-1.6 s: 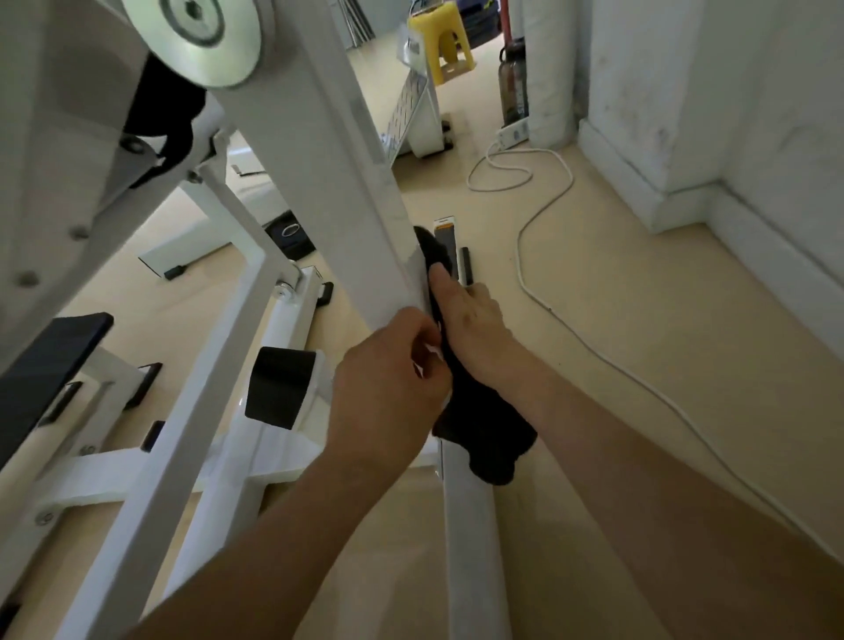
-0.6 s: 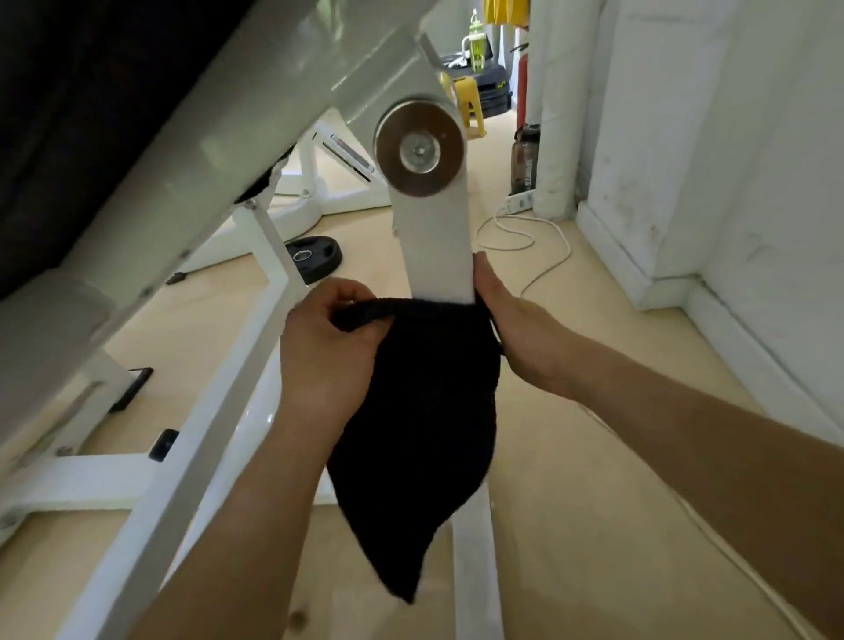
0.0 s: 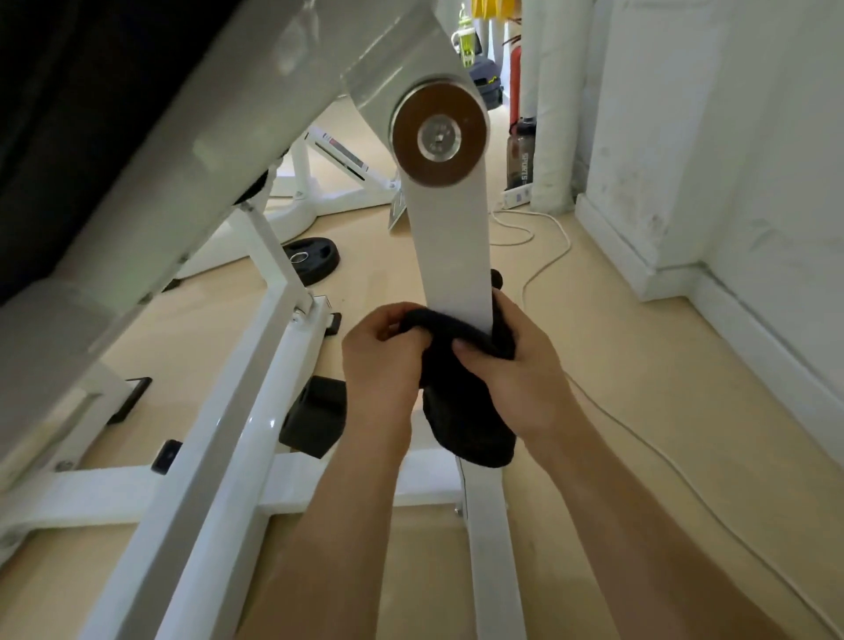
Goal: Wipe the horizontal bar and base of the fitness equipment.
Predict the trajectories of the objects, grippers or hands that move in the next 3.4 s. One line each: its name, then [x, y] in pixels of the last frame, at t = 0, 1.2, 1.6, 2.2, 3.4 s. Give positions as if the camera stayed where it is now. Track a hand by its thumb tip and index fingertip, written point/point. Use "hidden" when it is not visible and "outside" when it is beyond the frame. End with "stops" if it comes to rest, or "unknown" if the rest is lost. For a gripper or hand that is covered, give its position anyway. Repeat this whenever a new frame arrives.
black cloth: [459, 383] [449, 343] [456, 343] [467, 343] [445, 328]
left hand: [422, 341]/[434, 308] [408, 274]/[442, 270] unknown
right hand: [461, 339]/[466, 282] [449, 345]/[467, 306] unknown

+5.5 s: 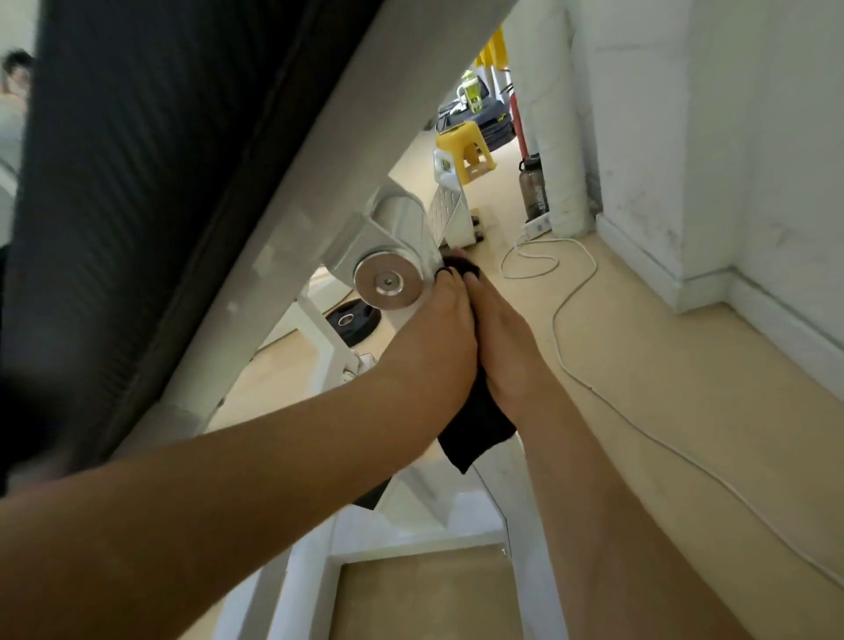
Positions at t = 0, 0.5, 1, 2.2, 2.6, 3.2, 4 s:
black cloth: [475, 402] [519, 477] [554, 534] outside outside outside outside

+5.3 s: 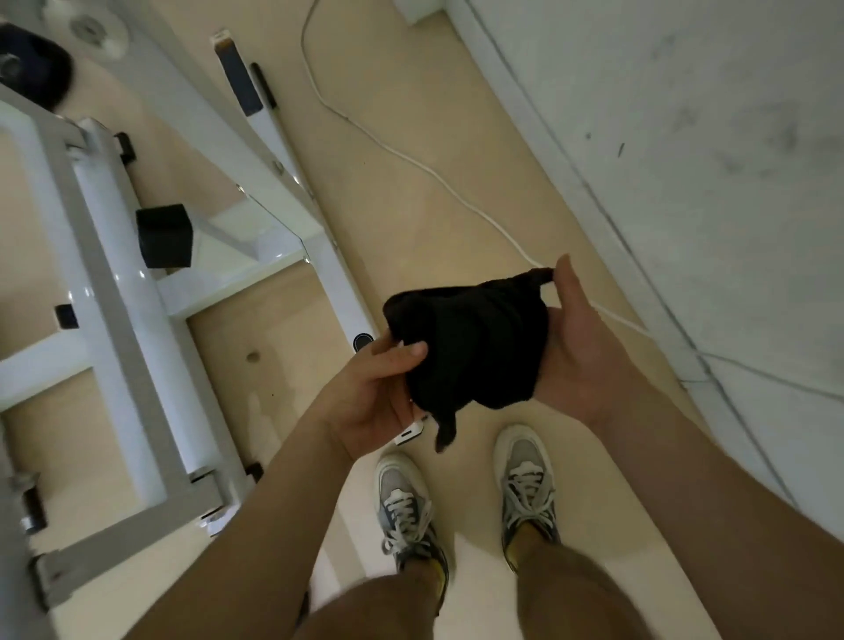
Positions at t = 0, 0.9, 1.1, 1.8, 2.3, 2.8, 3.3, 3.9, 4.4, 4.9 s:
black cloth: [471, 346] hidden hidden hidden hidden hidden outside outside outside outside

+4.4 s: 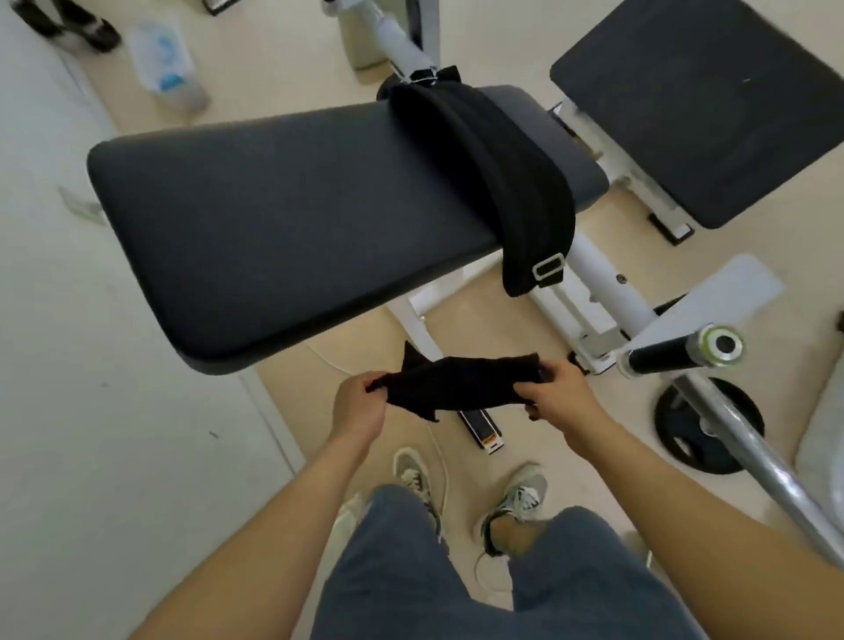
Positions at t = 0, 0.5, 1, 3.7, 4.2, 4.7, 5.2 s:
black cloth: [455, 383] [441, 361] [460, 393] [389, 298] [386, 293] stops
left hand: [381, 385]/[398, 373] [384, 379]/[405, 376] [456, 384]/[443, 382] unknown
right hand: [517, 387]/[514, 366] [487, 351]/[486, 350] [454, 369]/[461, 363] [384, 303]/[390, 284] [385, 300]/[383, 278] [389, 282]/[393, 279] [385, 283]/[381, 267]

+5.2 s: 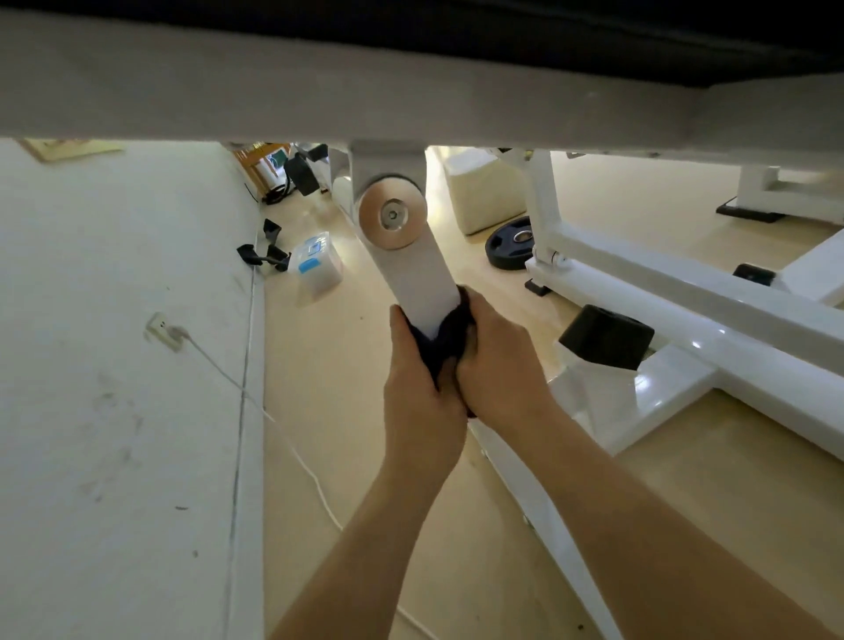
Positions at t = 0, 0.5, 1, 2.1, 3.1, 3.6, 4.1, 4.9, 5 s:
black cloth: [443, 343] [458, 390] [446, 377] [530, 413] [638, 620] [570, 564] outside outside outside
left hand: [449, 354]/[430, 293] [439, 398]/[439, 401] [473, 439]/[476, 402] [546, 467]/[543, 430] [597, 607]/[578, 605] [548, 511]/[552, 512] outside outside outside
right hand: [449, 323]/[442, 295] [460, 323]/[447, 286] [463, 347]/[448, 287] [539, 418]/[527, 397] [613, 577]/[639, 597] [553, 516]/[558, 517] outside outside outside

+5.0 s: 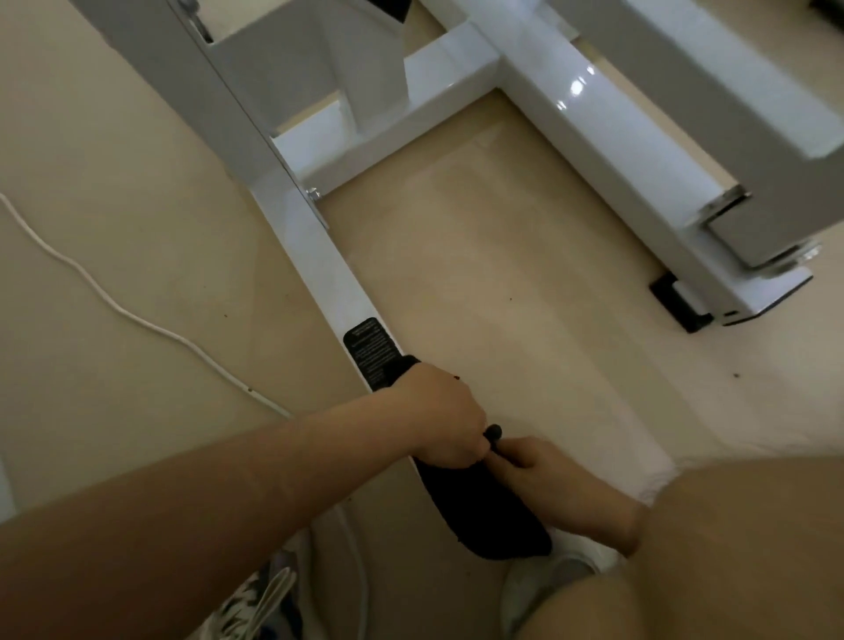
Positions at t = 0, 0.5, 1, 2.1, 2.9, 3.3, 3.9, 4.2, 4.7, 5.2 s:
black cloth: [472, 488] [434, 409] [333, 232] [355, 201] [336, 213] [345, 259] [320, 184] [350, 195] [365, 151] [304, 150]
left hand: [491, 424]/[449, 431] [446, 378]/[418, 372] [321, 247]/[321, 229] [315, 183]/[310, 184] [311, 189]/[308, 208] [316, 201]/[322, 207] [327, 203]/[329, 222] [337, 186]/[326, 131] [359, 183]/[366, 127] [271, 69]/[265, 77]
right hand: [476, 451]/[476, 472] [453, 403]/[466, 423] [335, 267]/[316, 235] [394, 170]/[387, 154] [318, 186]/[301, 160] [358, 240]/[359, 252] [313, 178]/[300, 163] [349, 147]/[328, 133] [364, 194]/[356, 191] [289, 117]/[283, 124]

